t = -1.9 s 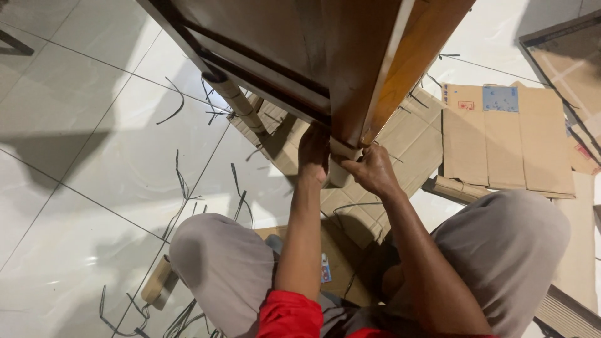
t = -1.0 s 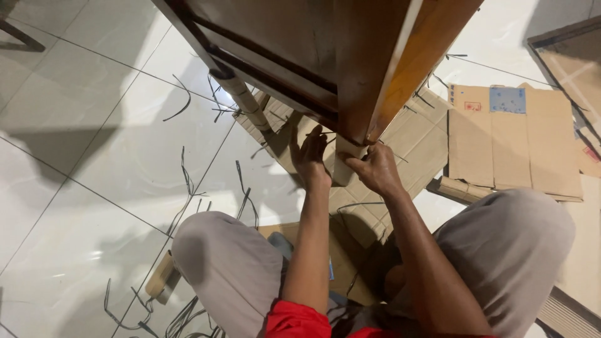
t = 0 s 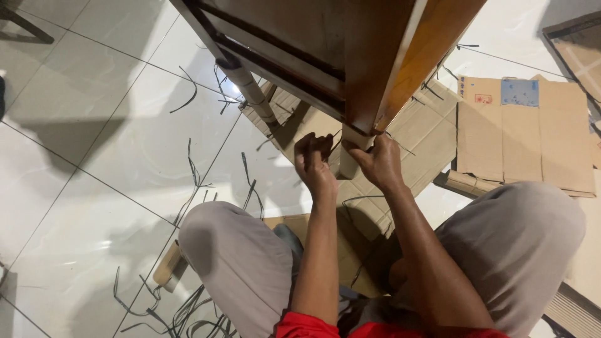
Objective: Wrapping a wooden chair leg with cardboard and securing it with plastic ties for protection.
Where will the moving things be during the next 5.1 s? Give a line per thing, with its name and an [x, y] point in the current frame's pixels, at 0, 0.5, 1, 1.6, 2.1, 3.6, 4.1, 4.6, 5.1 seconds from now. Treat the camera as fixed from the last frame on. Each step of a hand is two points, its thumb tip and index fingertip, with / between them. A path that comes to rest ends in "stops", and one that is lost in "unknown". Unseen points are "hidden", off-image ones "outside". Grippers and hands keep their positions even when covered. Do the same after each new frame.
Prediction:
black plastic tie: [336, 142] [336, 123] [332, 125] [332, 141] [339, 140] [346, 155] [350, 150] [349, 150] [356, 148]
left hand: [317, 141]/[313, 138] [336, 135]/[338, 129] [340, 127]/[336, 126] [337, 139]/[338, 139] [334, 142]/[335, 142] [348, 158]/[352, 154] [352, 150]/[356, 150] [353, 153]/[356, 149] [359, 149]/[359, 150]
right hand: [351, 151]/[365, 141] [353, 151]/[359, 139] [351, 154]/[356, 140] [350, 152]/[357, 137] [349, 143]/[363, 139] [354, 150]/[354, 129] [361, 149]/[373, 148] [357, 142]/[366, 144] [376, 146]/[376, 138]

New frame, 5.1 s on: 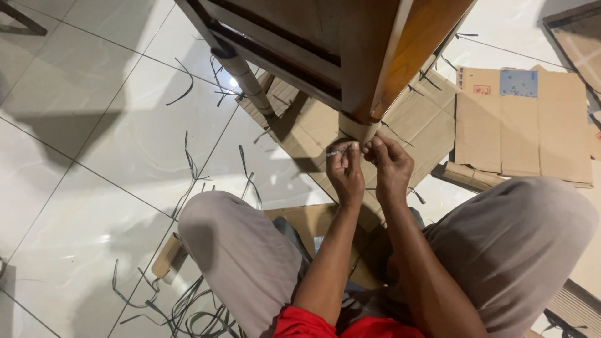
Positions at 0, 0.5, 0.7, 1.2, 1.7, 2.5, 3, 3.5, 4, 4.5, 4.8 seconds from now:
left hand: [360, 146]/[359, 146] [360, 146]/[360, 146] [360, 146]/[361, 146] [362, 151]/[362, 153] [366, 153]/[366, 156] [366, 156]/[366, 159] [361, 156]/[359, 155] [355, 154]/[355, 148] [352, 148]/[358, 152] [360, 146]/[361, 151] [364, 148]/[364, 150]
right hand: [377, 142]/[377, 134] [367, 147]/[364, 146] [366, 153]/[362, 150] [364, 163]/[361, 160] [363, 173]/[361, 171] [370, 156]/[367, 150] [361, 149]/[359, 153] [362, 143]/[362, 149] [360, 151]/[362, 158] [355, 154]/[356, 162] [358, 157]/[363, 162]

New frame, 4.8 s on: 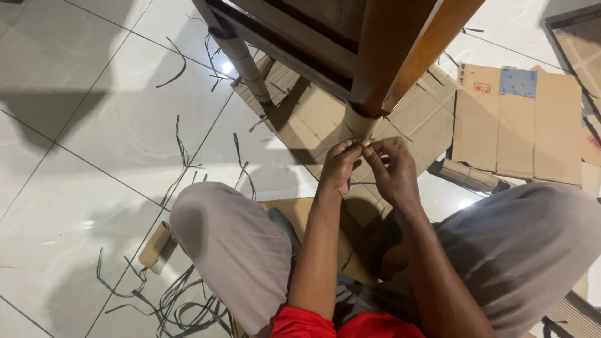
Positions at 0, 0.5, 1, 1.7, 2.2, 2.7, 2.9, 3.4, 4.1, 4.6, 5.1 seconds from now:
left hand: [370, 141]/[369, 144] [359, 146]/[362, 145] [357, 144]/[360, 146] [356, 136]/[354, 136] [359, 141]/[357, 141] [360, 139]/[357, 140] [360, 137]/[357, 138] [360, 146]/[358, 135] [363, 143]/[363, 143] [359, 142]/[363, 145] [358, 140]/[358, 142]
right hand: [364, 151]/[368, 156] [374, 150]/[371, 146] [371, 145]/[364, 141] [367, 139]/[368, 142] [365, 143]/[370, 144] [367, 139]/[367, 141] [367, 140]/[365, 140] [367, 141]/[368, 142] [371, 136]/[368, 140] [378, 142]/[377, 142] [382, 125]/[387, 130]

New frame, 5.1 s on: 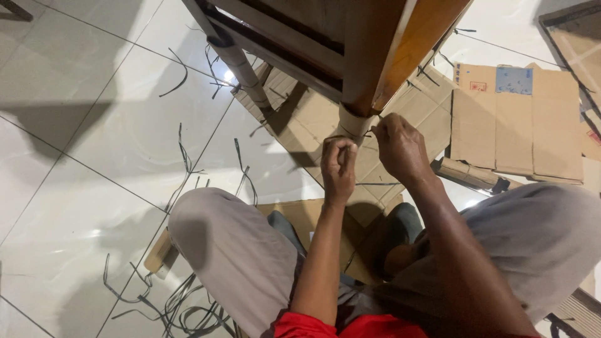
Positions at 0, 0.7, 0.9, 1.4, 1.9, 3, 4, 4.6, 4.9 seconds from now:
left hand: [353, 145]/[354, 146] [352, 140]/[359, 144] [353, 141]/[361, 145] [346, 143]/[354, 146] [357, 147]/[358, 152] [349, 136]/[361, 133] stops
right hand: [376, 129]/[382, 133] [375, 140]/[364, 140] [373, 137]/[363, 136] [379, 140]/[375, 138] [365, 143]/[361, 136] [358, 137]/[358, 137] [365, 138]/[372, 139] [364, 140]/[361, 135] [361, 139]/[361, 136]

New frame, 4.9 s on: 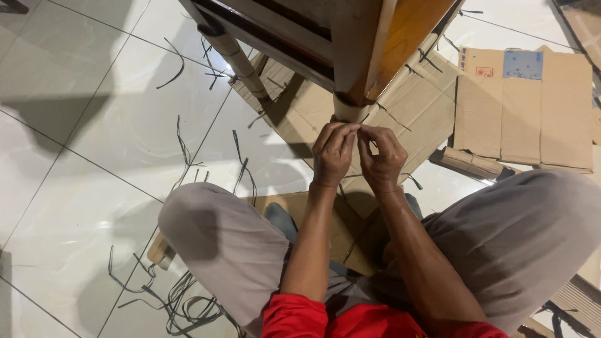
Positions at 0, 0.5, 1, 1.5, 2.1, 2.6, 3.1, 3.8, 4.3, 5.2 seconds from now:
right hand: [362, 130]/[362, 127] [361, 132]/[360, 129] [360, 133]/[358, 129] [359, 132]/[358, 129] [357, 133]/[355, 128] [358, 132]/[358, 125] [360, 132]/[359, 127] [358, 129]/[357, 127] [362, 132]/[362, 130] [376, 138]/[376, 143]

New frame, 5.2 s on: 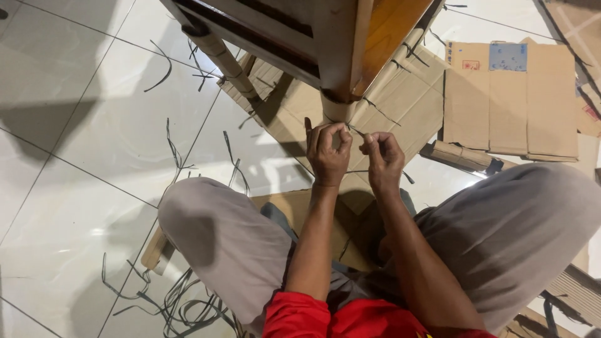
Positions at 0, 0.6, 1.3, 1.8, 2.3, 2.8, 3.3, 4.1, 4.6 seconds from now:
black plastic tie: [357, 171] [363, 169] [355, 165] [351, 164] [390, 140] [326, 116] [347, 135] [340, 140] [331, 144]
left hand: [341, 127]/[342, 124] [318, 141]/[317, 143] [352, 172]/[348, 170] [351, 158]/[353, 160] [349, 139]/[321, 113] [359, 141]/[340, 123] [330, 124]/[335, 115] [327, 119]/[329, 115] [316, 130]/[315, 129]
right hand: [367, 136]/[367, 141] [376, 160]/[379, 160] [360, 171]/[359, 168] [350, 169]/[353, 168] [390, 143]/[392, 150] [354, 127]/[348, 122] [341, 140]/[334, 129] [328, 140]/[333, 121] [334, 140]/[344, 130]

